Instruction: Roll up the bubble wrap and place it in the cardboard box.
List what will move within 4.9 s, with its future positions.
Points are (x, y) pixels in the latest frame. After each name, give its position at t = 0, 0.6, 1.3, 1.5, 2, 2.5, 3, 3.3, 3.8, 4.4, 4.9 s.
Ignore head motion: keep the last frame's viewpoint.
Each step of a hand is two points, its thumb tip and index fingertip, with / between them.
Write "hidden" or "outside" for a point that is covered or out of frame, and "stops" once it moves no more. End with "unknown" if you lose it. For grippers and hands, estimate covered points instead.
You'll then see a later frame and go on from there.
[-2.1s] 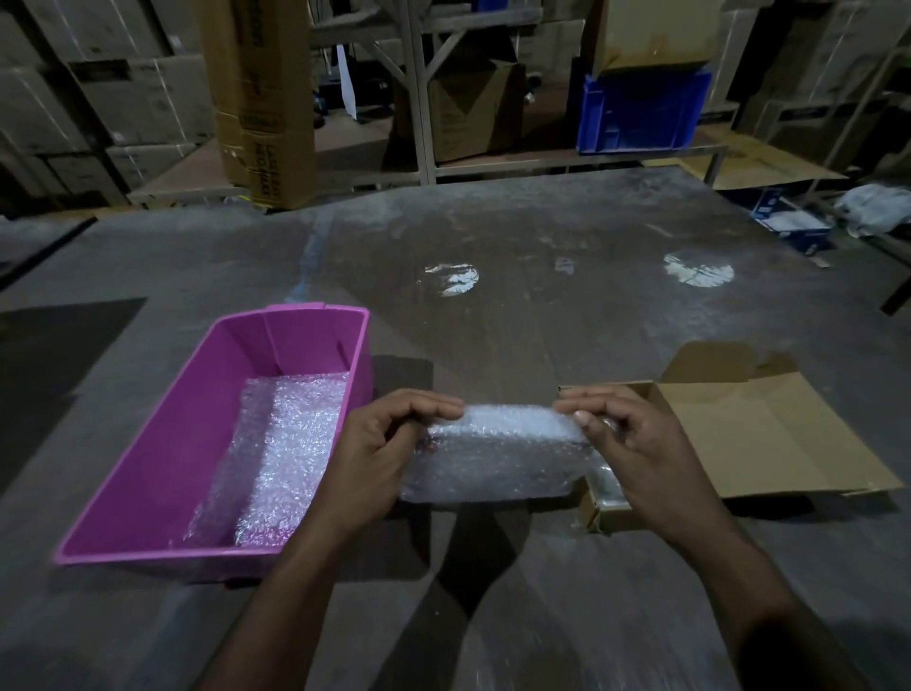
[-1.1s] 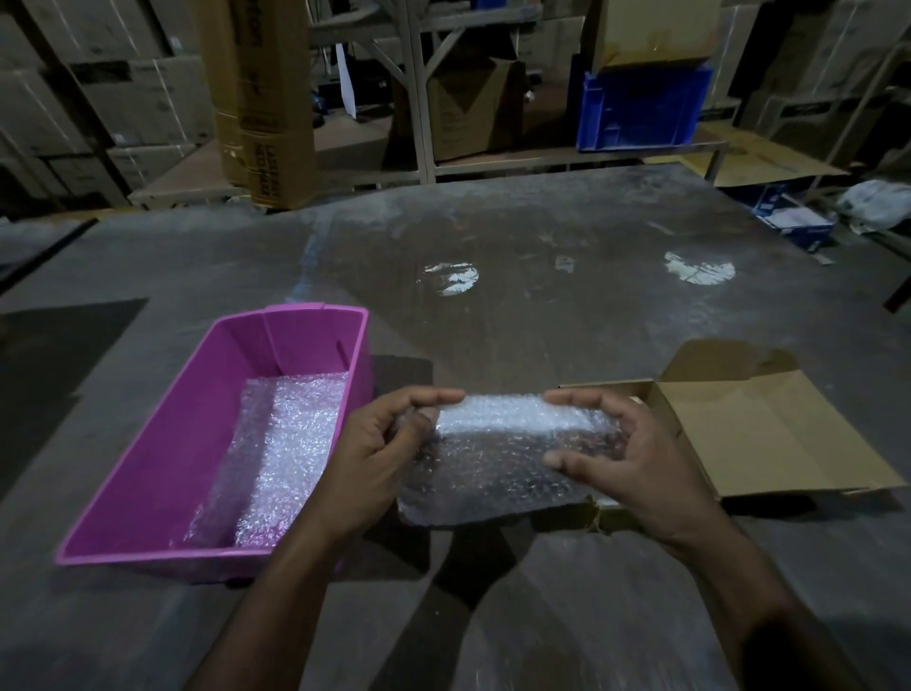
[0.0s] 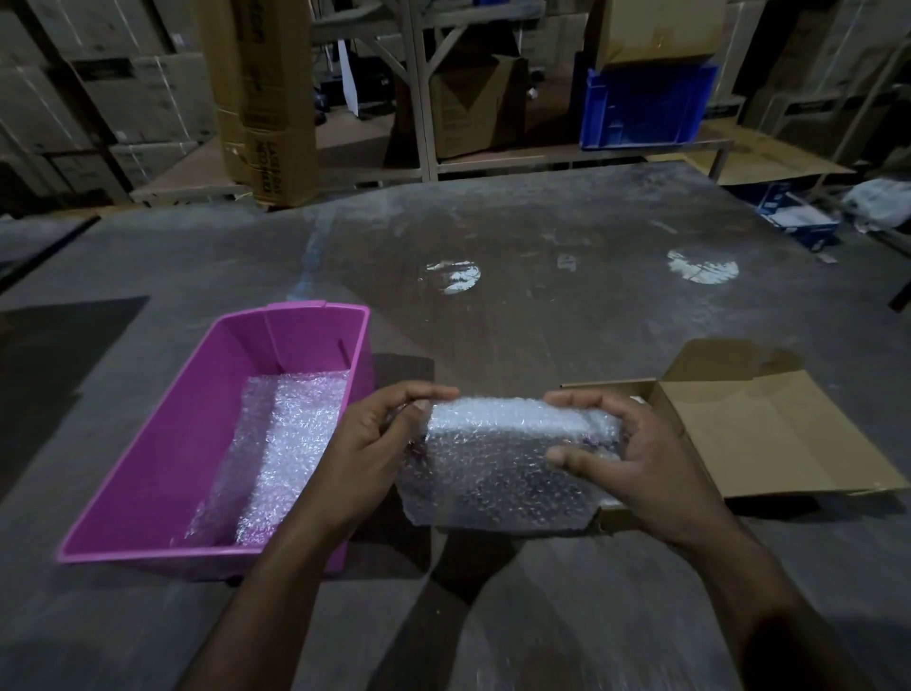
bubble wrap sheet: (508, 449) (511, 441) (506, 431) (504, 420) (506, 453) (507, 426) (505, 441) (512, 438) (600, 429) (651, 430) (604, 425)
left hand: (425, 401)/(455, 393) (444, 413)/(448, 395) (463, 442)/(461, 403) (454, 428)/(448, 418) (420, 412)/(452, 403) (451, 421)/(451, 412) (459, 441)/(459, 408) (465, 442)/(455, 437) (535, 444)/(526, 388) (552, 423)/(552, 401) (601, 390)/(595, 398)
right hand: (551, 449)/(549, 409) (570, 414)/(558, 375) (556, 436)/(553, 414) (560, 424)/(553, 417) (555, 432)/(543, 405) (568, 418)/(558, 413) (548, 466)/(547, 422) (563, 441)/(561, 444) (632, 460)/(632, 465) (661, 446)/(664, 413) (611, 429)/(605, 429)

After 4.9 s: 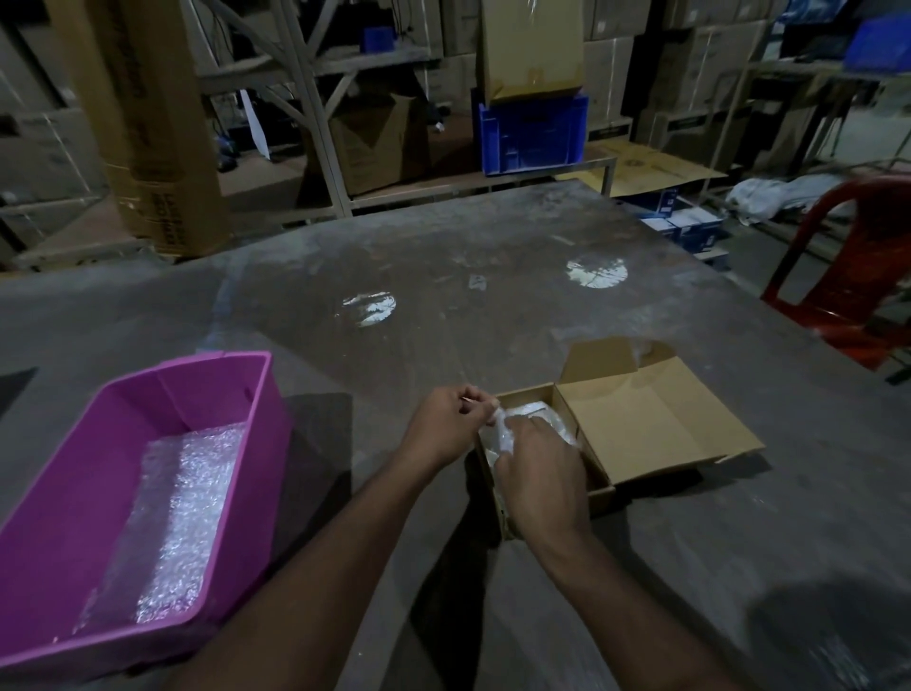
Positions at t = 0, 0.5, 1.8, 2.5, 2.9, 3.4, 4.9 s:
bubble wrap sheet: (503, 435) (493, 439) (492, 458) (498, 451) (495, 457) (498, 460) (492, 452)
left hand: (497, 402)/(493, 410) (488, 425)/(475, 404) (489, 442)/(488, 428) (496, 444)/(491, 421) (495, 450)/(489, 431) (499, 461)/(490, 427) (504, 473)/(477, 455)
right hand: (505, 438)/(503, 438) (500, 467)/(488, 440) (501, 476)/(502, 490) (504, 484)/(520, 478) (499, 474)/(510, 476) (544, 486)/(510, 489) (494, 426)/(485, 432)

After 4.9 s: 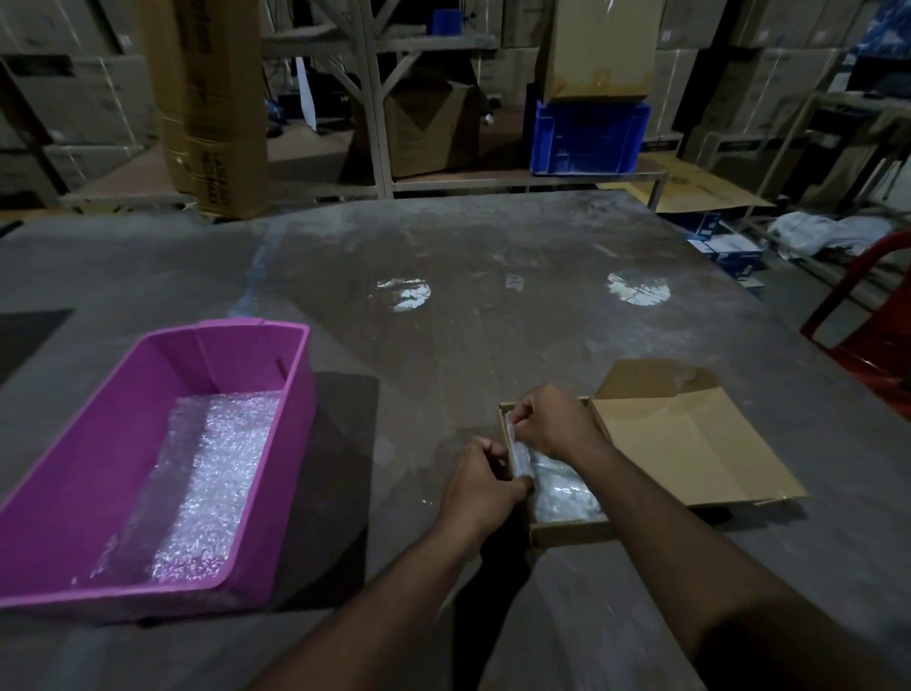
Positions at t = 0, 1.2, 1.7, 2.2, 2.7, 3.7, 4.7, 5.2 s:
left hand: (531, 482)/(506, 460) (507, 456)/(506, 456) (519, 449)/(503, 432) (523, 434)/(503, 423) (524, 434)/(505, 413) (503, 422)/(503, 422) (528, 469)/(504, 430) (525, 471)/(503, 429)
right hand: (525, 432)/(515, 438) (536, 464)/(525, 474) (542, 471)/(523, 461) (559, 514)/(525, 506) (559, 531)/(530, 522) (517, 429)/(522, 436) (520, 429)/(507, 423) (526, 426)/(511, 427)

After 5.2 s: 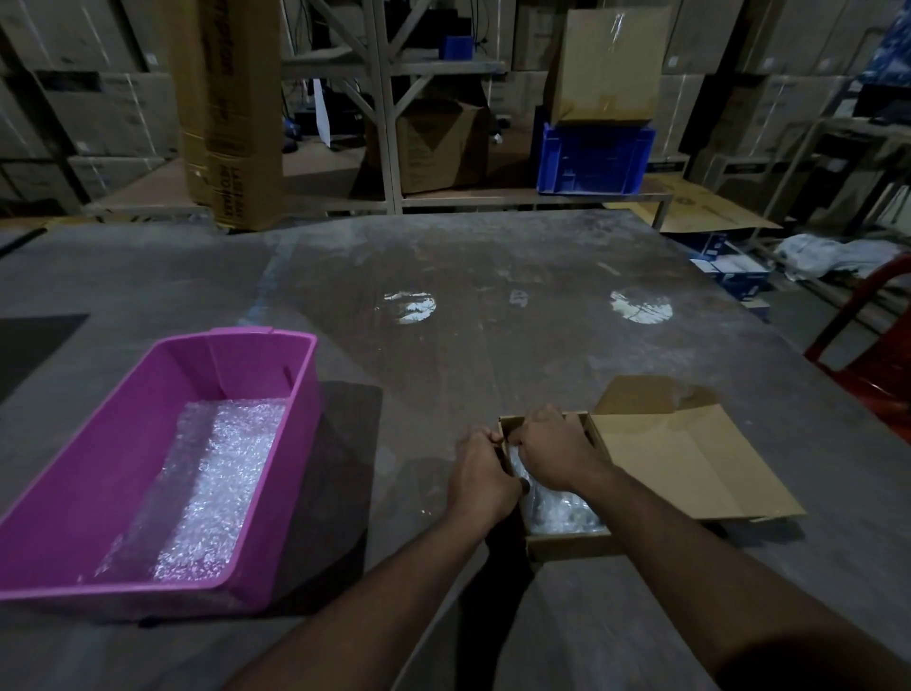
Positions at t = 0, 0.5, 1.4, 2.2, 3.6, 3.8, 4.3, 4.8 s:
left hand: (524, 483)/(502, 442) (521, 483)/(505, 447) (533, 475)/(508, 445) (509, 443)/(509, 440) (510, 437)/(508, 429) (511, 445)/(504, 430) (510, 428)/(505, 427) (521, 441)/(510, 427)
right hand: (526, 439)/(511, 439) (523, 458)/(514, 453) (530, 459)/(516, 458) (537, 461)/(536, 443) (536, 466)/(526, 468) (542, 527)/(529, 529) (565, 550)/(545, 551) (615, 500)/(585, 490)

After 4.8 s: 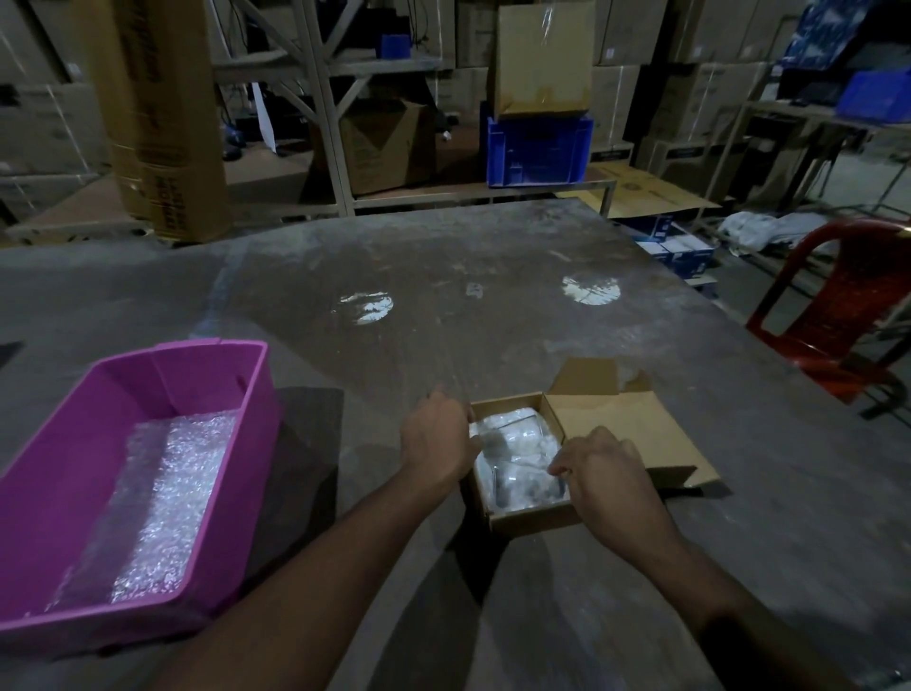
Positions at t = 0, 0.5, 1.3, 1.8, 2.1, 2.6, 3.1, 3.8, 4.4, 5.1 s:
bubble wrap sheet: (157, 506) (157, 506) (157, 506) (157, 506) (142, 492) (73, 513) (70, 479) (96, 460) (230, 385) (298, 394)
bubble wrap sheet: hidden hidden hidden hidden hidden (116, 541) (93, 525) (75, 506) (161, 503) (156, 503)
left hand: (479, 426)/(467, 414) (471, 433)/(462, 434) (83, 479)/(87, 484) (90, 530)/(85, 496) (95, 524)/(89, 482) (20, 476)/(21, 446) outside outside (91, 480)/(100, 432) (290, 441)/(302, 401)
right hand: (569, 472)/(541, 466) (548, 514)/(527, 520) (170, 497)/(162, 493) (164, 545)/(178, 534) (189, 514)/(186, 512) (124, 450)/(141, 474) (156, 423)/(145, 427) (138, 397)/(123, 408) (310, 347)/(284, 367) (355, 379)/(364, 380)

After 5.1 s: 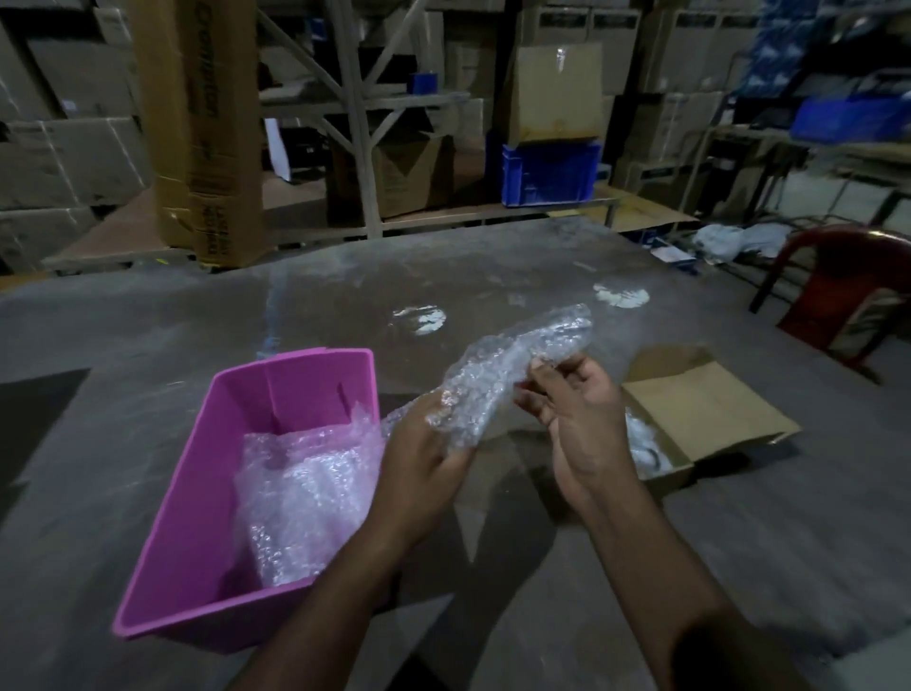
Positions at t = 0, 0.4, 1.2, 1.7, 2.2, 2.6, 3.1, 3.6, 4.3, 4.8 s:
bubble wrap sheet: (498, 373) (561, 456) (691, 452) (733, 443) (696, 490) (671, 466) (651, 451) (653, 453) (681, 440) (674, 414)
left hand: (480, 417)/(484, 383) (562, 405)/(563, 412) (612, 424)/(603, 404) (641, 424)/(647, 419) (578, 459)/(614, 458) (617, 460)/(610, 433) (572, 418)/(568, 397) (605, 451)/(599, 436) (594, 416)/(623, 417) (626, 427)/(622, 418)
right hand: (532, 361)/(541, 361) (631, 385)/(596, 391) (702, 419)/(701, 395) (759, 425)/(767, 429) (711, 433)/(697, 408) (696, 459)/(688, 432) (691, 416)/(676, 392) (679, 440)/(684, 438) (706, 414)/(697, 403) (696, 413)/(706, 406)

